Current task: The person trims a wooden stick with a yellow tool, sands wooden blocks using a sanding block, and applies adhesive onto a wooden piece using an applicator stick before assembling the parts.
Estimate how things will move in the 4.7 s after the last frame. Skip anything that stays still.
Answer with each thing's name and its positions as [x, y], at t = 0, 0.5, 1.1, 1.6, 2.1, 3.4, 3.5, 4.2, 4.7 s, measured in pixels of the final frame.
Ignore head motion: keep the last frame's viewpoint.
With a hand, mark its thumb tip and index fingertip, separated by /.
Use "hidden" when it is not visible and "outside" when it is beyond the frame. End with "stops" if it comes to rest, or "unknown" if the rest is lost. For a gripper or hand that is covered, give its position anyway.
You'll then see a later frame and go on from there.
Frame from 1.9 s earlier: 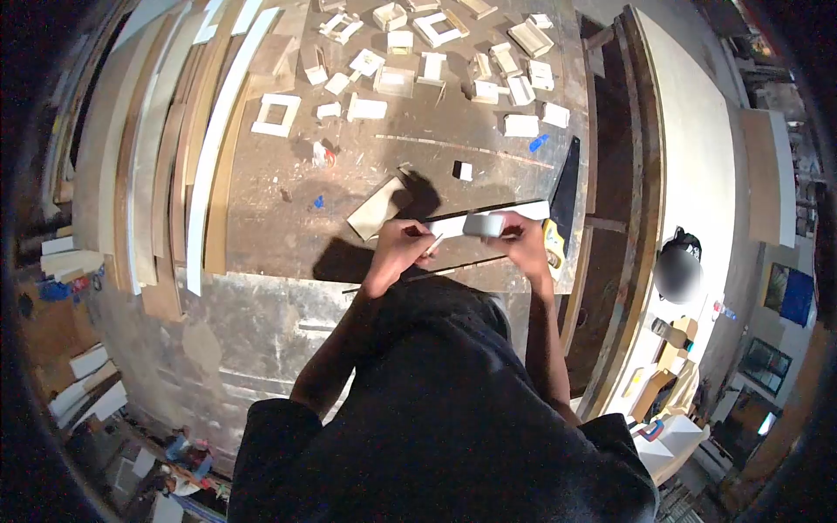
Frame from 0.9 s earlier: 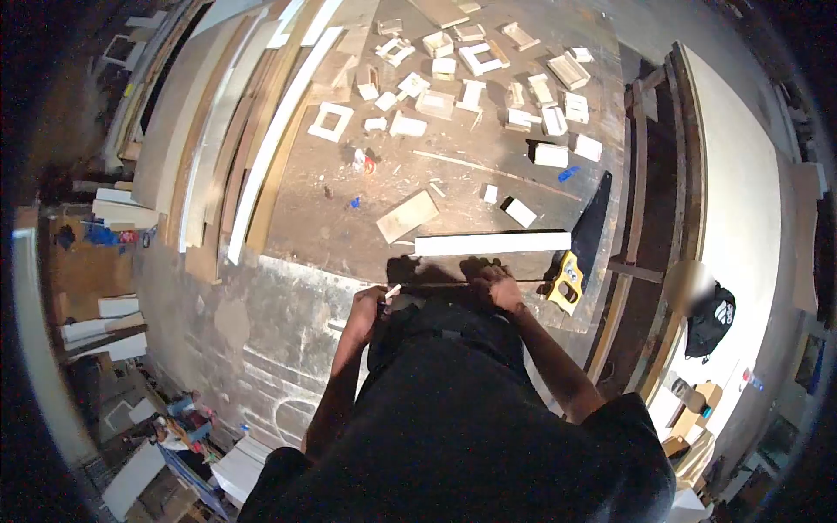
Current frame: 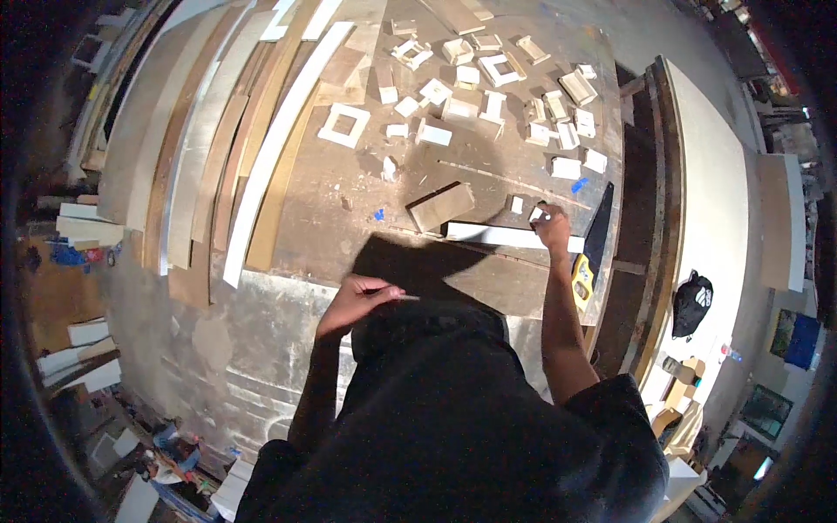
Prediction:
small wooden block with one white face: [539, 216] [506, 212] [396, 262] [345, 244] [336, 228] [522, 323] [563, 332] [619, 317] [628, 272]
wooden sanding block with dark sandpaper: [441, 207] [441, 207] [441, 207] [432, 209] [444, 204] [581, 275] [605, 300] [619, 323] [603, 312]
short wooden applicator stick: [407, 298] [386, 253] hidden hidden hidden hidden [481, 196] stops
left hand: [393, 286]/[396, 288] [371, 256]/[368, 253] [389, 245]/[398, 249] [326, 228]/[345, 219] [310, 229]/[326, 186] [556, 371]/[507, 311] [587, 377]/[561, 319] [631, 338]/[642, 302] [653, 311]/[636, 256]
right hand: [536, 220]/[544, 205] [516, 203]/[502, 201] [403, 235]/[389, 251] [440, 223]/[435, 190] [454, 206]/[451, 187] [608, 333]/[557, 306] [629, 375]/[577, 344] [629, 373]/[607, 341] [614, 364]/[597, 344]

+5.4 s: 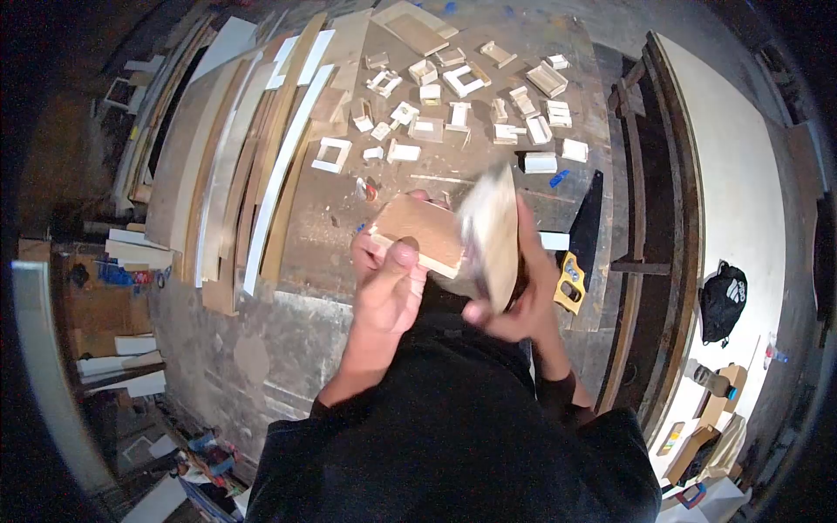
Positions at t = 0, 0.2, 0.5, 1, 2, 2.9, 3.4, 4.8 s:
small wooden block with one white face: [418, 234] [421, 225] [453, 220] [470, 220] [393, 244] [365, 282] [351, 270] [296, 225]
wooden sanding block with dark sandpaper: [489, 238] [520, 217] [508, 208] [508, 228] [463, 237] [401, 257] [387, 249] [358, 222]
left hand: [401, 246]/[405, 192] [432, 260]/[398, 180] [482, 250]/[434, 185] [493, 235]/[442, 166] [415, 253]/[405, 237] [378, 290]/[367, 279] [358, 286]/[365, 268] [275, 223]/[294, 212]
right hand: [464, 316]/[516, 200] [498, 285]/[536, 187] [497, 278]/[527, 185] [500, 291]/[537, 204] [465, 296]/[484, 196] [438, 330]/[405, 233] [407, 318]/[396, 223] [361, 279]/[377, 205]

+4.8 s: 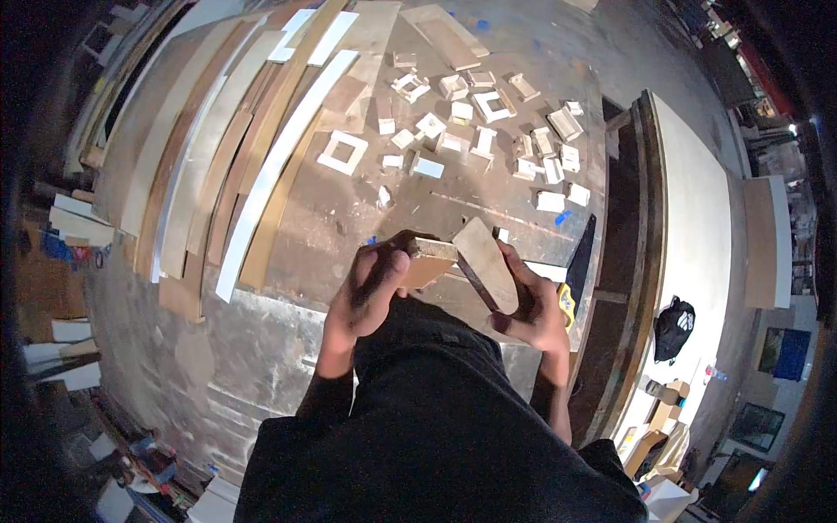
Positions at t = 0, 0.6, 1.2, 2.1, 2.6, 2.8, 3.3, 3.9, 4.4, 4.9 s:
small wooden block with one white face: [426, 263] [470, 295] [518, 321] [529, 323] [467, 308] [423, 294] [342, 268] [349, 265] [405, 280] [425, 284]
wooden sanding block with dark sandpaper: [485, 265] [519, 275] [559, 309] [561, 312] [545, 310] [508, 309] [499, 277] [422, 353] [447, 345] [469, 350]
left hand: [405, 259]/[410, 243] [483, 327]/[470, 267] [522, 326]/[517, 290] [540, 327]/[530, 304] [452, 308]/[447, 267] [388, 280]/[417, 253] [310, 253]/[354, 242] [338, 275]/[374, 247] [404, 298]/[426, 263] [430, 293]/[444, 264]
right hand: [492, 326]/[504, 251] [506, 339]/[528, 257] [556, 369]/[572, 285] [559, 371]/[573, 295] [544, 376]/[559, 284] [504, 382]/[526, 281] [465, 346]/[462, 258] [419, 268]/[417, 245] [458, 264]/[463, 261] [487, 267]/[489, 267]

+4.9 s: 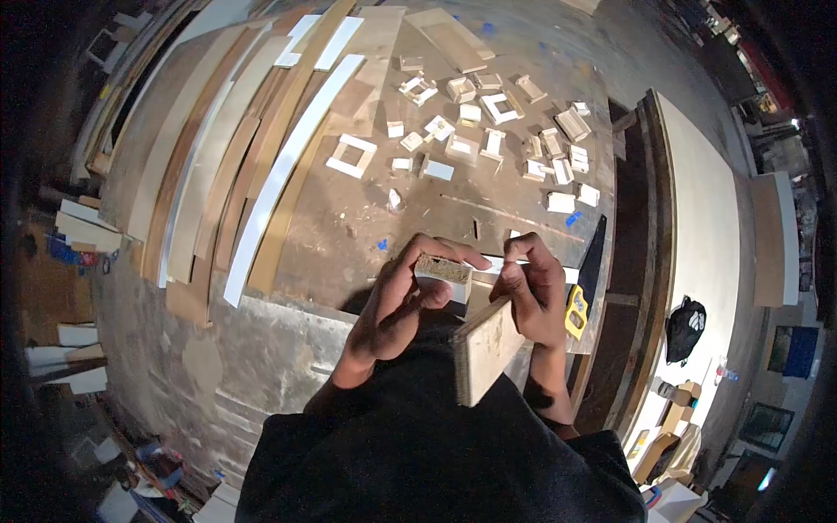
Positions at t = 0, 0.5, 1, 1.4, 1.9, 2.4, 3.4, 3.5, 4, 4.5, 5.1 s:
small wooden block with one white face: [443, 277] [437, 288] [442, 297] [436, 287] [423, 287] [434, 296] [396, 275] [407, 271] [429, 264] [428, 282] [448, 321]
wooden sanding block with dark sandpaper: [488, 349] [501, 371] [471, 367] [466, 362] [522, 271] [487, 271] [498, 256] [486, 268] [456, 288] [500, 244] [483, 309]
left hand: [450, 286]/[463, 257] [426, 281]/[454, 263] [451, 300]/[461, 276] [445, 288]/[456, 266] [438, 288]/[436, 269] [417, 277]/[428, 280] [358, 238]/[424, 246] [371, 235]/[430, 238] [397, 243]/[440, 248] [401, 247]/[435, 259] [444, 273]/[472, 301]
right hand: [505, 262]/[506, 262] [511, 282]/[516, 272] [495, 294]/[502, 291] [494, 294]/[499, 296] [543, 301]/[519, 241] [488, 323]/[495, 251] [480, 298]/[517, 230] [468, 323]/[510, 240] [453, 331]/[488, 247] [480, 288]/[527, 218] [481, 338]/[509, 259]

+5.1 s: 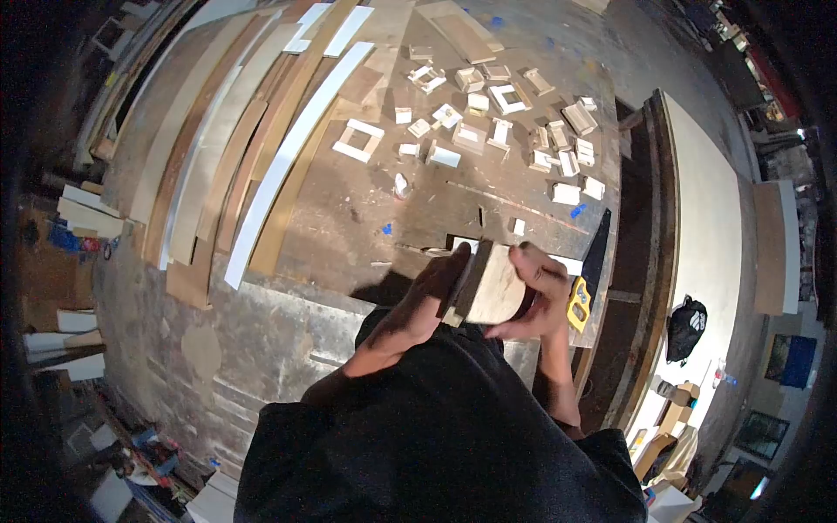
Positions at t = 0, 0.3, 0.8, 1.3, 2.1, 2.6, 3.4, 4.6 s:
small wooden block with one white face: [456, 294] [450, 294] [437, 267] [444, 236] [445, 249] [439, 239] [456, 265] [454, 258]
wooden sanding block with dark sandpaper: [492, 284] [487, 285] [495, 220] [509, 239] [503, 224] [491, 260] [536, 291] [519, 245]
left hand: [454, 244]/[480, 275] [451, 243]/[472, 276] [433, 233]/[451, 274] [423, 216]/[452, 239] [459, 256]/[451, 248] [444, 233]/[434, 220] [445, 276]/[438, 250] [475, 287]/[461, 218]
right hand: [489, 314]/[518, 234] [489, 314]/[519, 238] [489, 270]/[519, 201] [486, 292]/[529, 218] [486, 271]/[529, 204] [480, 310]/[512, 230] [526, 355]/[525, 254] [501, 303]/[529, 226]

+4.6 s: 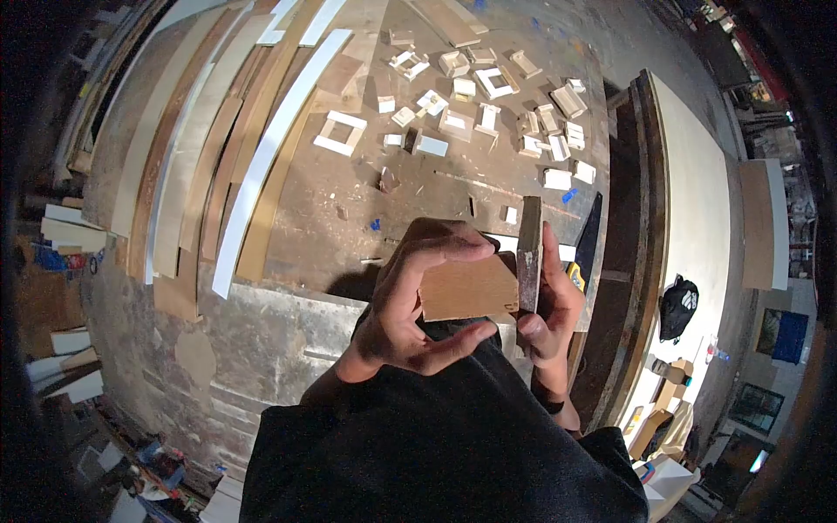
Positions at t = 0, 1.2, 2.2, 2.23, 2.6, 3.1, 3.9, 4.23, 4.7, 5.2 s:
small wooden block with one white face: [468, 288] [472, 301] [454, 273] [455, 272] [456, 257] [450, 257] [445, 257] [443, 250] [439, 258] [455, 278]
wooden sanding block with dark sandpaper: [530, 259] [520, 242] [505, 228] [519, 227] [534, 225] [504, 266] [503, 238] [536, 252] [544, 257] [523, 233]
left hand: [491, 315]/[476, 246] [478, 308]/[473, 282] [472, 294]/[449, 242] [472, 293]/[447, 240] [473, 284]/[450, 227] [472, 286]/[447, 228] [466, 280]/[432, 225] [455, 269]/[438, 219] [435, 279]/[436, 215] [469, 310]/[447, 226]
right hand: [515, 326]/[537, 235] [508, 295]/[544, 222] [499, 268]/[527, 215] [508, 266]/[533, 215] [517, 260]/[541, 206] [505, 302]/[529, 226] [498, 275]/[523, 219] [512, 320]/[547, 226] [532, 300]/[538, 223] [513, 274]/[530, 215]

